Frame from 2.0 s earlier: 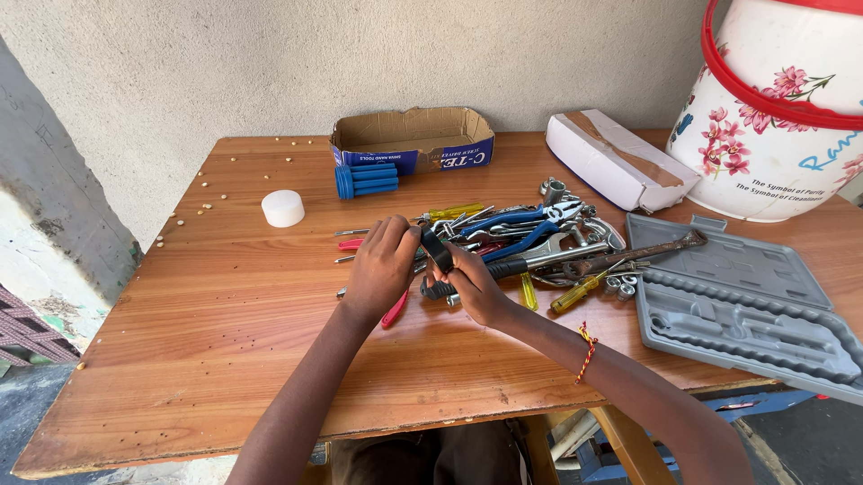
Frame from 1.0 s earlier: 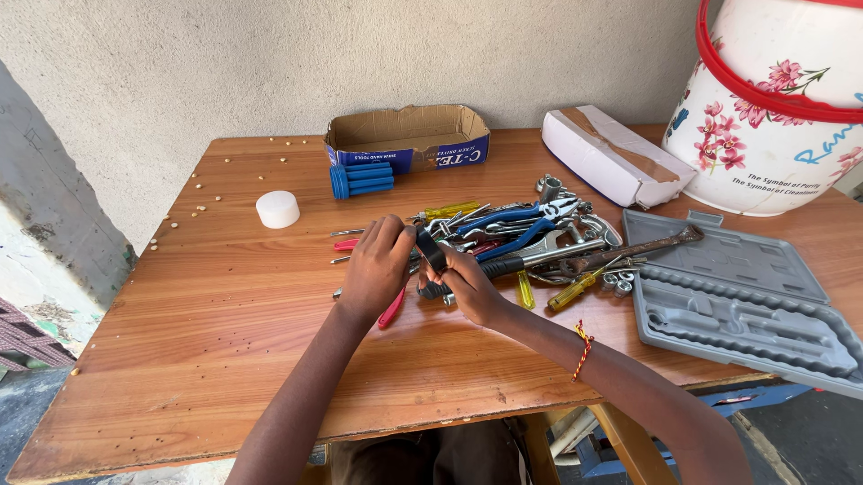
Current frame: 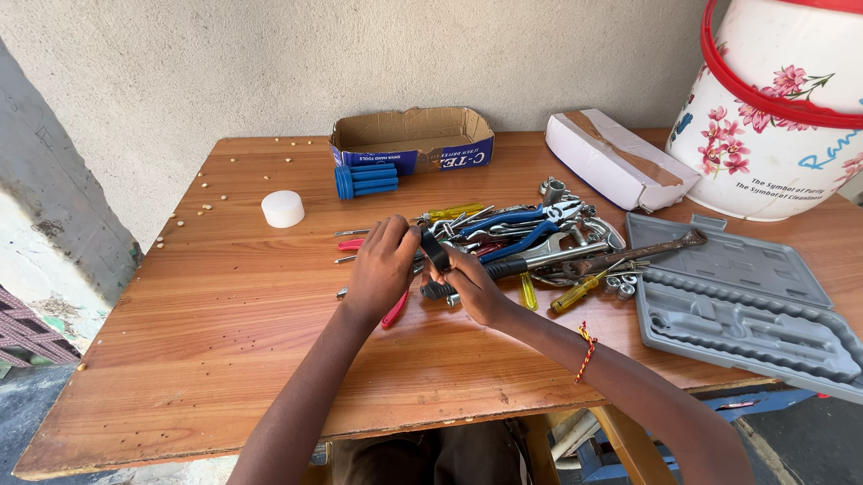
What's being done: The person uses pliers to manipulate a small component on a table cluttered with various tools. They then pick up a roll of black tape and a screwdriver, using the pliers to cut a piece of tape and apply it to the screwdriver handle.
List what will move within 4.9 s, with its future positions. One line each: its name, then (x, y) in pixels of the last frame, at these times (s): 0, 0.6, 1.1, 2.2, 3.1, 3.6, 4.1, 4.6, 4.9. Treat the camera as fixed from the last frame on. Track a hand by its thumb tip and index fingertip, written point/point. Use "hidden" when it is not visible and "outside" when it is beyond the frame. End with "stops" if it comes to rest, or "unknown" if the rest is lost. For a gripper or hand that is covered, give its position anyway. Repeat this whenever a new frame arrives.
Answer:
right hand: (444, 274)/(437, 277) (440, 275)/(430, 276) (442, 277)/(435, 278) (436, 274)/(434, 278) (437, 266)/(423, 262) (434, 274)/(428, 265) stops

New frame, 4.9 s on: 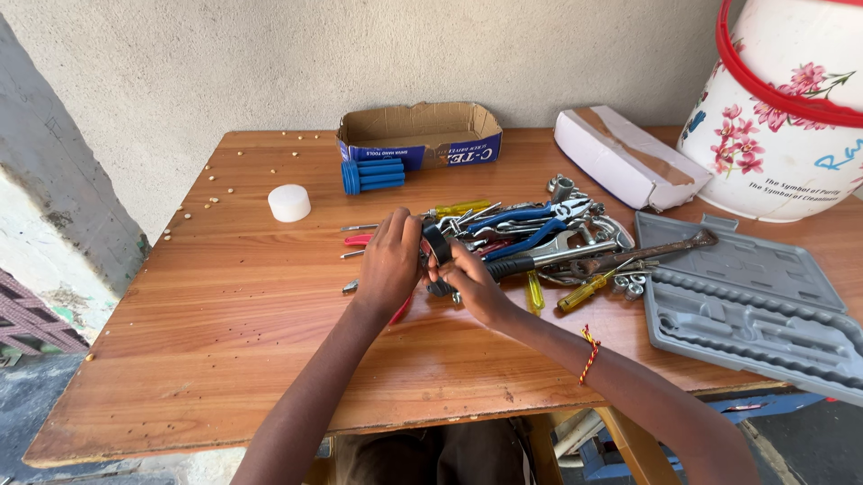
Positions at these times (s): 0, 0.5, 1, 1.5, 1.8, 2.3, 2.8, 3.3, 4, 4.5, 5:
left hand: (422, 253)/(416, 229) (424, 255)/(417, 228) (431, 256)/(420, 230) (431, 253)/(418, 230) (431, 254)/(418, 230) (429, 252)/(420, 229) (427, 250)/(419, 229) (419, 245)/(413, 224) (410, 232)/(405, 224) (416, 241)/(409, 234) (409, 238)/(400, 232)
right hand: (444, 271)/(432, 264) (448, 264)/(433, 262) (443, 270)/(432, 260) (441, 269)/(433, 266) (444, 269)/(433, 266) (443, 272)/(430, 255) (444, 270)/(433, 264) (445, 267)/(431, 252) (436, 255)/(436, 238) (439, 255)/(443, 249) (448, 254)/(445, 249)

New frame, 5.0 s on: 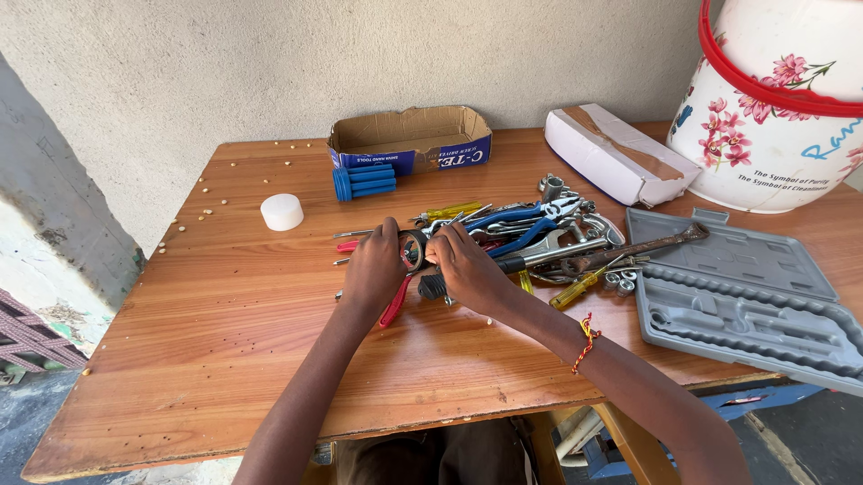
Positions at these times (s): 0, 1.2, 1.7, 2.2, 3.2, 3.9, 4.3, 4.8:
roll of black tape: (413, 251) (411, 248) (403, 237) (411, 247) (432, 252) (442, 246) (436, 274) (459, 460)
left hand: (401, 244)/(391, 238) (398, 247)/(393, 239) (392, 238)/(386, 235) (397, 251)/(393, 240) (456, 276)/(445, 213) (469, 257)/(440, 229) (460, 273)/(432, 269) (470, 448)/(449, 432)
right hand: (439, 258)/(435, 254) (435, 256)/(437, 250) (434, 251)/(436, 225) (432, 257)/(427, 235) (451, 234)/(455, 227) (470, 211)/(480, 206) (474, 237)/(479, 235) (476, 424)/(482, 416)

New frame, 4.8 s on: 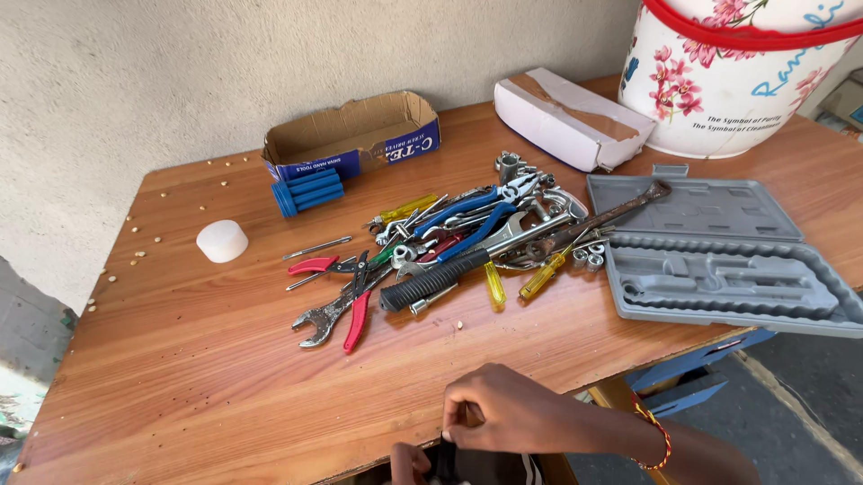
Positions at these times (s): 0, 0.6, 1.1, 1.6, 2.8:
roll of black tape: (442, 472) (456, 468) (458, 464) (433, 462) outside
left hand: (456, 451)/(433, 436) (460, 474)/(451, 454) outside/(462, 471) unknown
right hand: (451, 439)/(458, 426) (439, 420)/(443, 410) (433, 411)/(440, 398) (423, 401)/(436, 376) (425, 402)/(452, 368)

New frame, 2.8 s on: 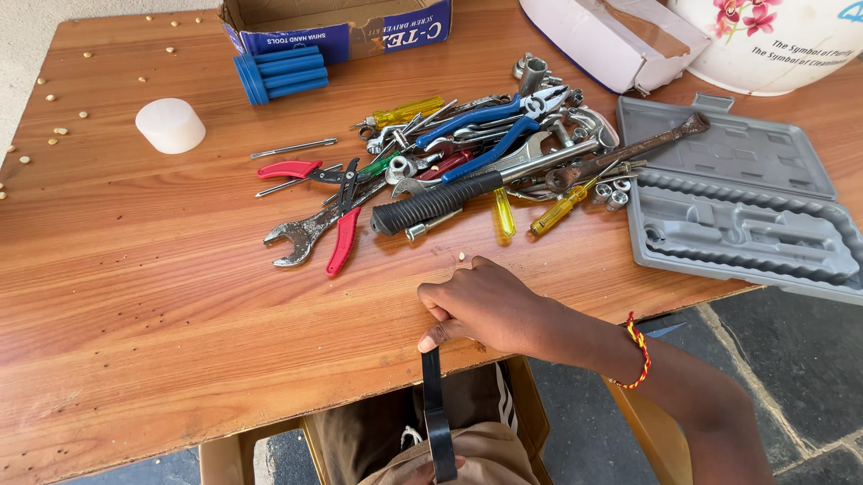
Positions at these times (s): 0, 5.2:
red-handled cutting pliers: (337, 194) (664, 269)
right hand: (423, 358)/(454, 319) (648, 286)/(647, 314)

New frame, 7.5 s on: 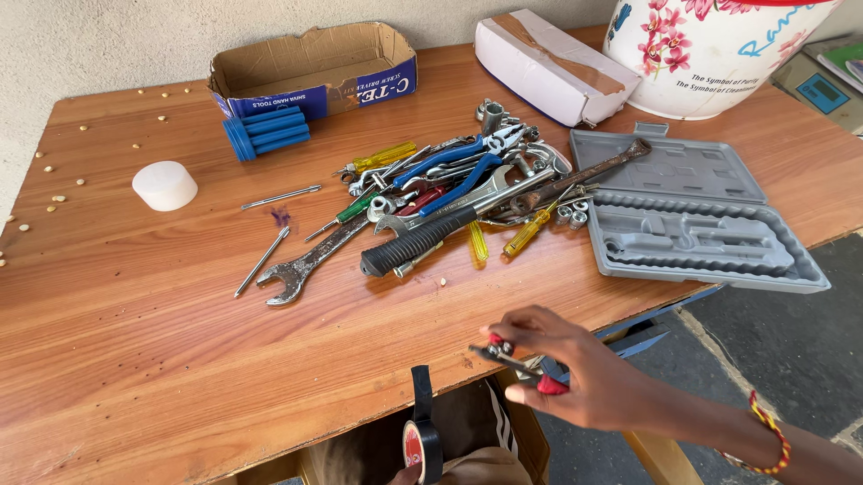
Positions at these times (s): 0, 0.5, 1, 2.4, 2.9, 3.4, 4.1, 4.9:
red-handled cutting pliers: (519, 364) (553, 374) (503, 405) (452, 447) (457, 440) (464, 446) (453, 456) (442, 442)
right hand: (512, 399)/(488, 335) (544, 405)/(523, 395) (484, 432)/(491, 431) (455, 483)/(426, 415) (454, 452)/(444, 441) (443, 447)/(456, 460) (447, 477)/(454, 464) (426, 467)/(414, 434)

